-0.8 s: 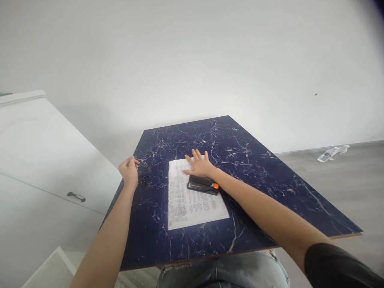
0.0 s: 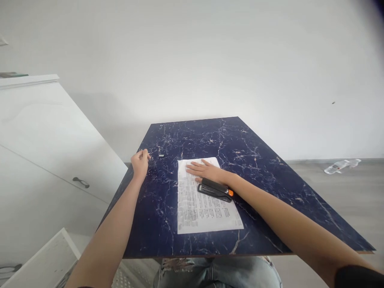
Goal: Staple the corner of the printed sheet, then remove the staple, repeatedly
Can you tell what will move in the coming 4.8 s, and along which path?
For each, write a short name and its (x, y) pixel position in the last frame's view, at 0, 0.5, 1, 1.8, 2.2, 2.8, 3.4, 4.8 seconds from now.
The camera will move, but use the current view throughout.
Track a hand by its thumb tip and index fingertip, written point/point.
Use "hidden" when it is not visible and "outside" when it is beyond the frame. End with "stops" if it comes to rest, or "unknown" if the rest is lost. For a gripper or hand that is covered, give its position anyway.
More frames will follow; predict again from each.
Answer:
black stapler with orange button: (215, 190) (220, 189) (209, 172) (210, 172) (210, 168) (210, 167) (212, 173) (217, 170)
left hand: (146, 150)/(150, 158) (191, 172)/(194, 170) (188, 169)/(193, 168) (181, 157)/(190, 162) (179, 153)/(186, 156) (191, 163)/(191, 163) (206, 175)/(197, 165) (190, 166)/(192, 166)
right hand: (194, 180)/(184, 170) (220, 195)/(214, 183) (209, 174)/(203, 168) (220, 170)/(209, 166) (211, 173)/(205, 167) (212, 168)/(198, 166) (205, 182)/(202, 166) (220, 159)/(216, 157)

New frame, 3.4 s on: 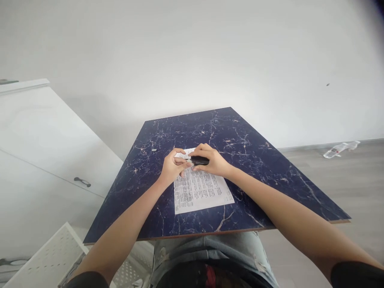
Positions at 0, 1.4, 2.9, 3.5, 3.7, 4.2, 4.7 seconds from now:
black stapler with orange button: (198, 161) (204, 159) (202, 158) (198, 161) (201, 159) (250, 177) (247, 191)
left hand: (191, 163)/(184, 155) (180, 157)/(182, 158) (183, 159)/(186, 155) (193, 163)/(188, 156) (182, 151)/(182, 153) (177, 163)/(175, 162) (183, 160)/(178, 154)
right hand: (191, 170)/(189, 155) (205, 148)/(204, 147) (199, 161)/(196, 154) (195, 165)/(190, 157) (199, 163)/(195, 155) (249, 180)/(243, 171) (239, 195)/(240, 189)

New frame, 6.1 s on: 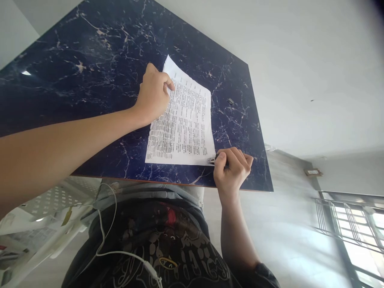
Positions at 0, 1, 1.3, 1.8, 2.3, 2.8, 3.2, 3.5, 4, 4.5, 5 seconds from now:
printed paper sheet: (182, 118) (180, 119) (181, 119) (180, 117) (183, 119) (182, 121) (180, 125) (181, 126) (227, 147) (200, 140) (127, 110)
black stapler with orange button: (223, 159) (221, 160) (220, 160) (217, 159) (220, 160) (233, 163) (196, 121) (182, 117) (231, 143) (203, 135) (128, 101)
left hand: (178, 84)/(176, 90) (162, 88)/(175, 93) (162, 88)/(174, 93) (165, 89)/(175, 94) (169, 86)/(172, 91) (168, 88)/(169, 87) (160, 89)/(163, 80) (149, 72)/(152, 68) (147, 68)/(149, 64) unknown
right hand: (224, 153)/(216, 161) (227, 155)/(214, 158) (227, 155)/(213, 158) (217, 154)/(210, 158) (210, 156)/(209, 156) (227, 166)/(229, 156) (194, 123)/(199, 124) (174, 111)/(176, 106) (245, 103)/(235, 106) (187, 92)/(198, 81) (102, 48)/(114, 33)

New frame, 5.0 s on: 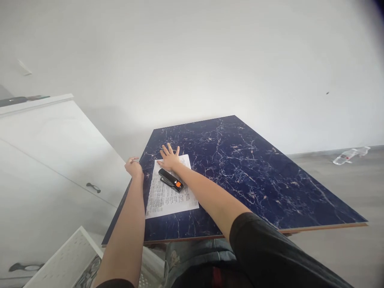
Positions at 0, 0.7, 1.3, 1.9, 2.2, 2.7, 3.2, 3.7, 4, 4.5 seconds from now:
printed paper sheet: (172, 186) (212, 184) stops
black stapler with orange button: (171, 180) (211, 179) (215, 168) (216, 166) (216, 166) (216, 166) (216, 166) (215, 166) (216, 166) (213, 163)
left hand: (137, 162)/(137, 159) (183, 165)/(188, 168) (196, 180)/(199, 169) (196, 179)/(199, 168) (194, 173)/(198, 168) (196, 186)/(200, 168) (196, 187)/(201, 169) (194, 183)/(197, 164) (194, 183)/(197, 164) (189, 154)/(195, 155)
right hand: (157, 163)/(160, 153) (194, 166)/(188, 161) (218, 170)/(219, 170) (221, 164)/(216, 160) (224, 161)/(217, 161) (223, 162)/(220, 163) (224, 162)/(219, 163) (223, 163)/(219, 162) (223, 160)/(220, 161) (216, 166)/(210, 163)

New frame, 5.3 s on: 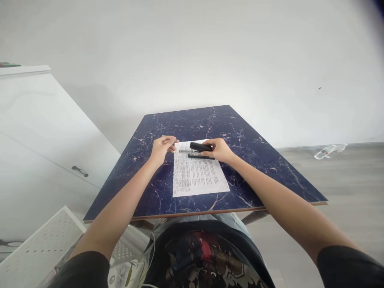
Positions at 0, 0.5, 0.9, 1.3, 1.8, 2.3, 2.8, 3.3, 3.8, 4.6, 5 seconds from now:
left hand: (176, 138)/(176, 139) (197, 151)/(187, 146) (188, 144)/(184, 139) (163, 142)/(163, 137) (161, 144)/(165, 137) (158, 147)/(164, 147) (180, 148)/(183, 148) (187, 158)/(186, 154) stops
right hand: (201, 153)/(200, 149) (196, 156)/(192, 150) (199, 145)/(196, 144) (228, 137)/(223, 136) (209, 137)/(205, 137) (194, 158)/(190, 151) (195, 159)/(191, 153) stops

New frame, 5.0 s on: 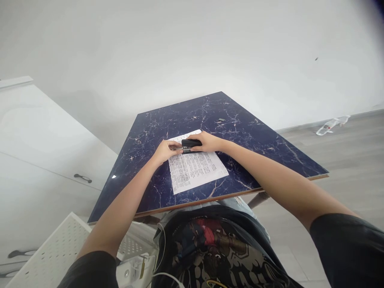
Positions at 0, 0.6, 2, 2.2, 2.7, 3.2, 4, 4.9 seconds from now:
black stapler with orange button: (193, 146) (195, 144) (241, 161) (236, 162) (227, 165) (227, 165) (227, 165) (187, 148)
left hand: (184, 152)/(182, 148) (178, 153)/(180, 146) (204, 176)/(209, 165) (206, 179)/(210, 167) (206, 177)/(218, 169) (207, 177)/(218, 167) (206, 177)/(218, 163) (166, 134)/(171, 142)
right hand: (191, 150)/(187, 145) (192, 148)/(187, 142) (236, 167)/(226, 160) (231, 169)/(222, 162) (224, 146)/(217, 154) (212, 136)/(203, 136) (211, 152)/(210, 157) (190, 152)/(192, 149)

